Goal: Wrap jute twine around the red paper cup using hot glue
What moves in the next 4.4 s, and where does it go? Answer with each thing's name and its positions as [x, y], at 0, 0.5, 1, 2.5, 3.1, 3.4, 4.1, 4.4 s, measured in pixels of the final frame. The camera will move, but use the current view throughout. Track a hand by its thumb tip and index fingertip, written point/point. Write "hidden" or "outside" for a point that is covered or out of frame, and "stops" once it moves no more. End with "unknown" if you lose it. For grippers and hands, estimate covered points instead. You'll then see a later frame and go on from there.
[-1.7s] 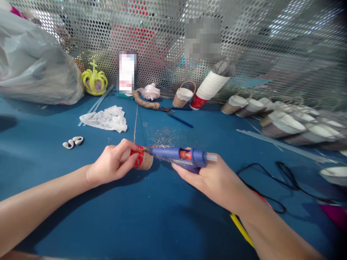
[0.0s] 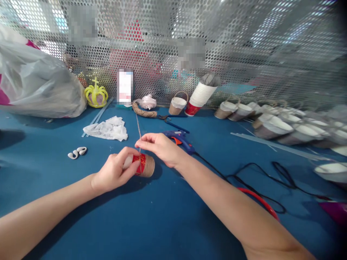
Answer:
left hand: [136, 162]/[138, 156] [136, 154]/[135, 152] [138, 160]/[138, 156] [134, 164]/[136, 161] [135, 152]/[139, 141] [136, 153]/[142, 153] [133, 156]/[139, 154] [133, 155]/[138, 153]
right hand: [135, 143]/[137, 147] [145, 138]/[147, 142] [143, 142]/[145, 146] [141, 142]/[143, 150] [145, 174]/[143, 148] [144, 176]/[140, 151] [180, 144]/[181, 139] [174, 145]/[176, 148]

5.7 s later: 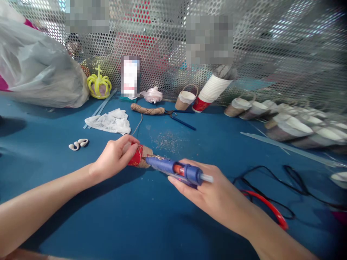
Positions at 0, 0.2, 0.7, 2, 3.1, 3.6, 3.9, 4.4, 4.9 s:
red paper cup wrapped in twine: [139, 156] [140, 156] [141, 158] [140, 157] [142, 160] [142, 161] [143, 161] [142, 161] [140, 165]
blue hot glue gun: [177, 170] [176, 172] [180, 161] [178, 169] [183, 153] [185, 132] [181, 131] [194, 138] [194, 138]
left hand: [135, 145]/[137, 145] [135, 146]/[137, 145] [135, 150]/[139, 148] [135, 148]/[137, 147] [137, 153]/[140, 149] [137, 155]/[141, 152] [138, 156]/[143, 153] [138, 150]/[139, 145] [140, 147]/[139, 145]
right hand: [170, 175]/[181, 183] [170, 176]/[182, 185] [173, 169]/[177, 173] [174, 175]/[181, 182] [174, 164]/[183, 174] [184, 132]/[192, 143] [167, 130]/[177, 140] [148, 129]/[149, 136] [151, 128]/[152, 136]

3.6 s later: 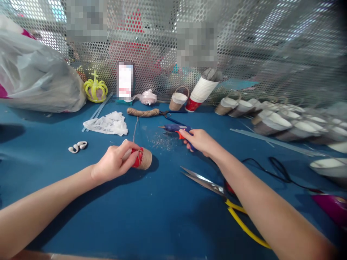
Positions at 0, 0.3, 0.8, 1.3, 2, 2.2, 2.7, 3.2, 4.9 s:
jute twine bundle: [143, 113] [143, 113] [144, 115] [144, 117] [145, 117] [145, 117] [145, 117] [145, 117] [134, 111]
left hand: [135, 153]/[138, 150] [136, 154]/[140, 151] [135, 148]/[136, 144] [137, 146]/[136, 145] [136, 152]/[139, 150] [135, 155]/[138, 152] [135, 156]/[141, 156] [135, 158]/[141, 158] [137, 151]/[141, 147]
right hand: [178, 131]/[185, 141] [162, 129]/[171, 138] [144, 129]/[145, 135] [146, 128]/[148, 135] [142, 133]/[145, 141] [141, 136]/[145, 143] [137, 141]/[144, 148] [135, 145]/[144, 150] [137, 80]/[131, 90]

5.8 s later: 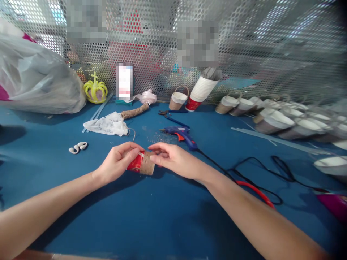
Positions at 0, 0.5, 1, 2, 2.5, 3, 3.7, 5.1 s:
red paper cup wrapped in twine: [140, 162] [139, 158] stops
blue hot glue gun: [180, 134] [179, 133] [183, 133] [170, 159] [169, 163] [172, 159] [173, 159] [172, 164]
left hand: [140, 149]/[142, 153] [136, 150]/[137, 151] [135, 150]/[135, 149] [133, 147]/[133, 148] [134, 147]/[133, 148] [133, 150]/[135, 150] stops
right hand: [149, 156]/[147, 149] [185, 142]/[185, 142] [176, 147]/[180, 149] [164, 168]/[174, 175] [165, 170]/[173, 175] [168, 166]/[177, 174] [167, 167]/[177, 175] [169, 171]/[176, 178]

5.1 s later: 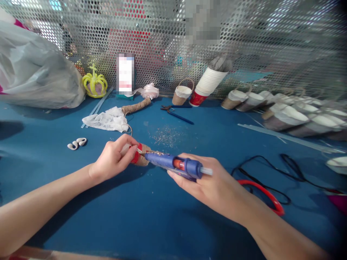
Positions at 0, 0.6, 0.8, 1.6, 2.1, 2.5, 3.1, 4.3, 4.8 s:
blue hot glue gun: [177, 164] [180, 154] [179, 152] [177, 149] [180, 159] [178, 161] [176, 164] [177, 149] [181, 135]
left hand: [135, 147]/[136, 147] [135, 150]/[137, 149] [135, 152]/[139, 150] [137, 154]/[141, 155] [135, 150]/[139, 149] [134, 148]/[136, 148] [135, 148]/[136, 147] [136, 152]/[139, 153] [135, 153]/[139, 154]
right hand: [173, 171]/[181, 178] [173, 163]/[188, 175] [174, 160]/[190, 175] [171, 158]/[188, 172] [175, 166]/[182, 172] [172, 169]/[181, 177] [171, 171]/[180, 177] [171, 159]/[186, 172] [173, 146]/[180, 151]

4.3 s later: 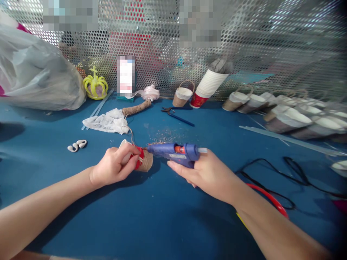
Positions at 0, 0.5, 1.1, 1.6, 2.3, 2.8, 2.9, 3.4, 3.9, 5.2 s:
red paper cup wrapped in twine: [140, 159] [140, 159] [142, 161] [144, 165] [143, 167] [144, 168] [144, 168] [145, 169] [145, 169] [134, 150]
blue hot glue gun: [177, 152] [181, 138] [174, 127] [183, 131] stops
left hand: [135, 155]/[138, 156] [135, 156]/[139, 157] [138, 164]/[142, 164] [137, 162]/[141, 159] [139, 154]/[139, 152] [139, 158]/[139, 156] [139, 159]/[140, 157] [138, 162]/[140, 159] [137, 160]/[138, 157] [131, 143]/[130, 135]
right hand: [171, 162]/[187, 176] [173, 149]/[181, 154] [173, 124]/[177, 134] [145, 136]/[145, 140] [151, 133]/[152, 139] [148, 136]/[149, 143] [148, 137]/[148, 144] [144, 144]/[145, 149] [139, 147]/[143, 155] [140, 152]/[141, 137]

